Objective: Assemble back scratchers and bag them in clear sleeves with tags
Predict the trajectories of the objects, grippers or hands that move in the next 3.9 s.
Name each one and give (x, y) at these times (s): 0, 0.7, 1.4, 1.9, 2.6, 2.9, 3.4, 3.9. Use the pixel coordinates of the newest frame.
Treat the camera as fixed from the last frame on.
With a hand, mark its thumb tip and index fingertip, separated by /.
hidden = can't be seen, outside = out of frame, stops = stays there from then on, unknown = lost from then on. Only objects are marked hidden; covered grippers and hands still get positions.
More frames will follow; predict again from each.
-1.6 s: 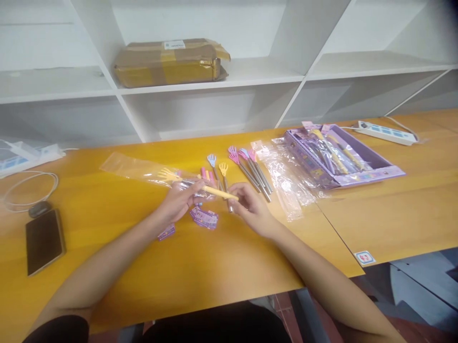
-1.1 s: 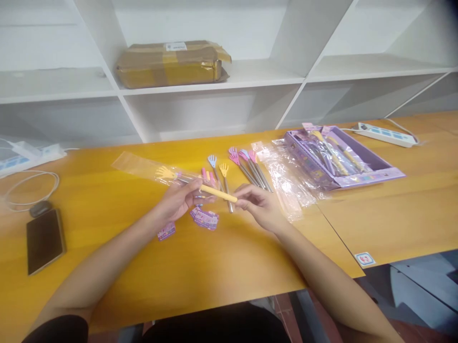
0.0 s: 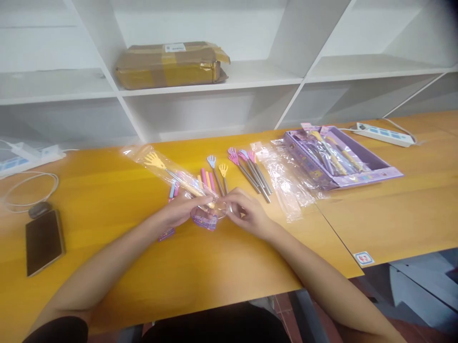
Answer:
yellow back scratcher with handle: (179, 180) (210, 187) (212, 184) (211, 182) (216, 184) (215, 183) (212, 181) (219, 180)
clear plastic sleeve: (175, 179) (206, 180) (207, 180) (208, 173) (211, 172) (207, 167) (204, 166) (216, 175)
left hand: (215, 198)/(214, 200) (219, 205)/(219, 196) (220, 212)/(222, 202) (222, 218)/(225, 201) (223, 216)/(226, 207) (223, 215)/(227, 206) (222, 214)/(227, 202) (228, 223)/(231, 205)
right hand: (228, 211)/(220, 204) (223, 213)/(223, 214) (222, 215)/(226, 217) (222, 212)/(229, 199) (220, 216)/(223, 224) (223, 213)/(228, 224) (226, 205)/(231, 220) (224, 213)/(224, 216)

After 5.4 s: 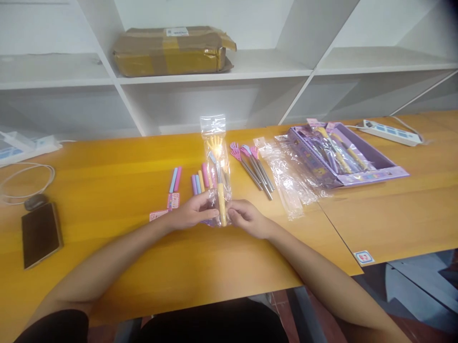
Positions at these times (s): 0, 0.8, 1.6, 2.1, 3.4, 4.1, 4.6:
yellow back scratcher with handle: (220, 181) (204, 219) (210, 232) (212, 259) (218, 270) stops
clear plastic sleeve: (218, 171) (203, 213) (210, 227) (212, 249) (218, 256) stops
purple paper tag: hidden (212, 212) (226, 188) (218, 215) (233, 191) (221, 200) (219, 201)
left hand: (221, 214)/(229, 204) (195, 165)/(190, 168) (204, 177)/(201, 172) (215, 187)/(211, 192) (217, 191)/(221, 198) (220, 191)/(218, 200) (219, 192)/(218, 201)
right hand: (228, 210)/(229, 223) (210, 220)/(212, 207) (233, 191)/(231, 196) (227, 214)/(225, 216) (237, 197)/(232, 204) (231, 200)/(223, 196) (228, 204)/(220, 198)

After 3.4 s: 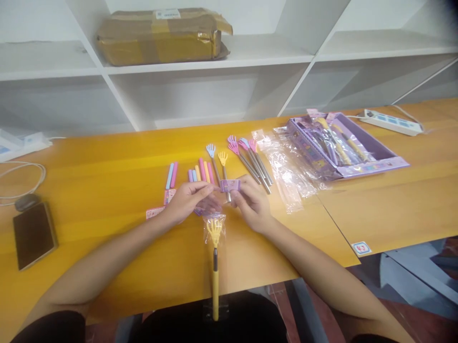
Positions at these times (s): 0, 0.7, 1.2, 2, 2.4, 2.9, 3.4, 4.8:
yellow back scratcher with handle: (215, 266) (216, 268) (216, 267) (216, 269) (216, 272) (214, 269) (215, 264) (219, 253)
clear plastic sleeve: (215, 252) (216, 254) (216, 254) (216, 257) (215, 260) (214, 258) (214, 252) (219, 243)
purple paper tag: (230, 186) (217, 196) (216, 197) (214, 201) (211, 205) (210, 208) (209, 204) (216, 195)
left hand: (214, 187)/(218, 193) (216, 187)/(215, 196) (216, 188)/(215, 196) (214, 191)/(213, 200) (216, 197)/(213, 206) (215, 192)/(219, 197) (212, 184)/(213, 189) (218, 201)/(222, 204)
right hand: (234, 192)/(229, 199) (228, 196)/(220, 192) (225, 199)/(217, 194) (224, 204)/(215, 200) (222, 207)/(213, 204) (222, 209)/(211, 208) (222, 208)/(212, 199) (222, 200)/(220, 200)

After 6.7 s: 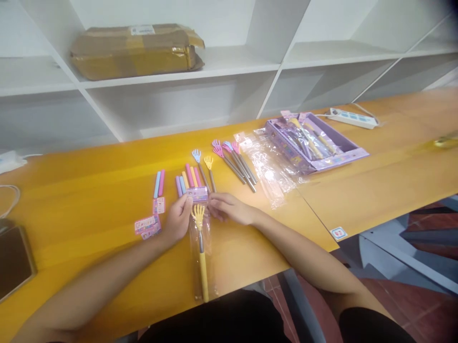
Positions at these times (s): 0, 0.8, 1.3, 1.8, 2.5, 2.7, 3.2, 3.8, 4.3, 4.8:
yellow back scratcher with handle: (202, 251) (306, 90) (292, 135) (287, 133) (299, 142) stops
clear plastic sleeve: (201, 243) (318, 74) (290, 133) (285, 131) (297, 139) stops
purple paper tag: (197, 194) outside (274, 116) stops
metal shaft with yellow claw: (212, 177) (212, 177) (212, 177) (212, 177) (212, 177) (200, 174) (207, 173) (210, 167) (202, 188) (197, 191)
yellow handle grip: (186, 181) (186, 181) (186, 181) (186, 181) (186, 181) (186, 181) (188, 187) (188, 185) (168, 207) (174, 208)
left hand: (193, 197)/(193, 209) (184, 195)/(197, 200) (190, 196)/(200, 205) (198, 202)/(202, 212) (201, 209)/(205, 216) (184, 190)/(189, 190) (194, 205)/(190, 169) (191, 200)/(186, 168) (167, 214)/(175, 202) (171, 213)/(180, 200)
right hand: (207, 204)/(212, 214) (292, 103)/(289, 90) (292, 135)/(301, 130) (285, 131)/(283, 133) (211, 174)/(217, 176) (202, 175)/(212, 175) (207, 175)/(212, 176) (208, 168)/(217, 170) (205, 179)/(206, 188) (206, 181)/(208, 188)

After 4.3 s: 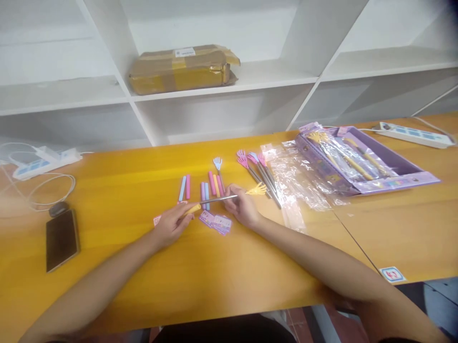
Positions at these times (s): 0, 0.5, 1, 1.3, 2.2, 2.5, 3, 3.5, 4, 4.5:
metal shaft with yellow claw: (235, 196) (222, 198) (224, 201) (228, 200) (213, 195) (210, 195) (206, 198) (206, 202) (203, 208) (204, 208)
yellow handle grip: (191, 210) (196, 211) (196, 213) (195, 213) (182, 212) (180, 213) (177, 215) (177, 221) (178, 223) (180, 223)
left hand: (189, 216)/(197, 205) (193, 216)/(202, 204) (191, 216)/(203, 208) (191, 217)/(205, 208) (173, 211)/(181, 207) (167, 211)/(174, 207) (165, 217)/(168, 210) (169, 227)/(172, 217) (171, 233)/(175, 222) (172, 234)/(176, 221)
right hand: (229, 186)/(229, 195) (230, 189)/(232, 195) (228, 195)/(229, 202) (228, 195)/(227, 202) (244, 176)/(242, 187) (241, 180)/(241, 189) (238, 184)/(239, 192) (231, 194)/(236, 200) (225, 201)/(229, 206) (222, 202)/(227, 208)

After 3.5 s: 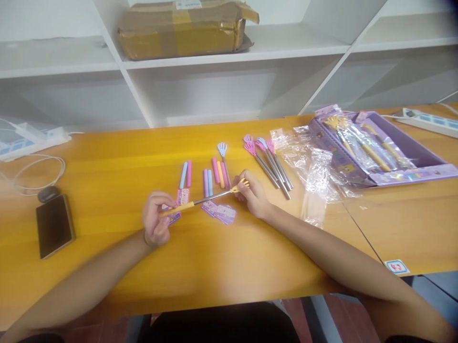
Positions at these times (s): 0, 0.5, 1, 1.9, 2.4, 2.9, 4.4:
metal shaft with yellow claw: (222, 193) (220, 200) (219, 201) (224, 161) (229, 157) (225, 164) (230, 95)
yellow handle grip: (177, 210) (179, 213) (181, 212) (186, 165) (193, 161) (155, 168) (75, 107)
left hand: (169, 216)/(172, 206) (171, 223)/(175, 211) (173, 224)/(176, 210) (193, 175)/(188, 183) (195, 171)/(199, 166) (180, 171)/(189, 176) (95, 114)/(92, 113)
right hand: (238, 182)/(241, 189) (231, 190)/(234, 195) (228, 191)/(232, 197) (230, 161)/(232, 139) (244, 163)/(237, 168) (240, 166)/(238, 171) (363, 88)/(339, 91)

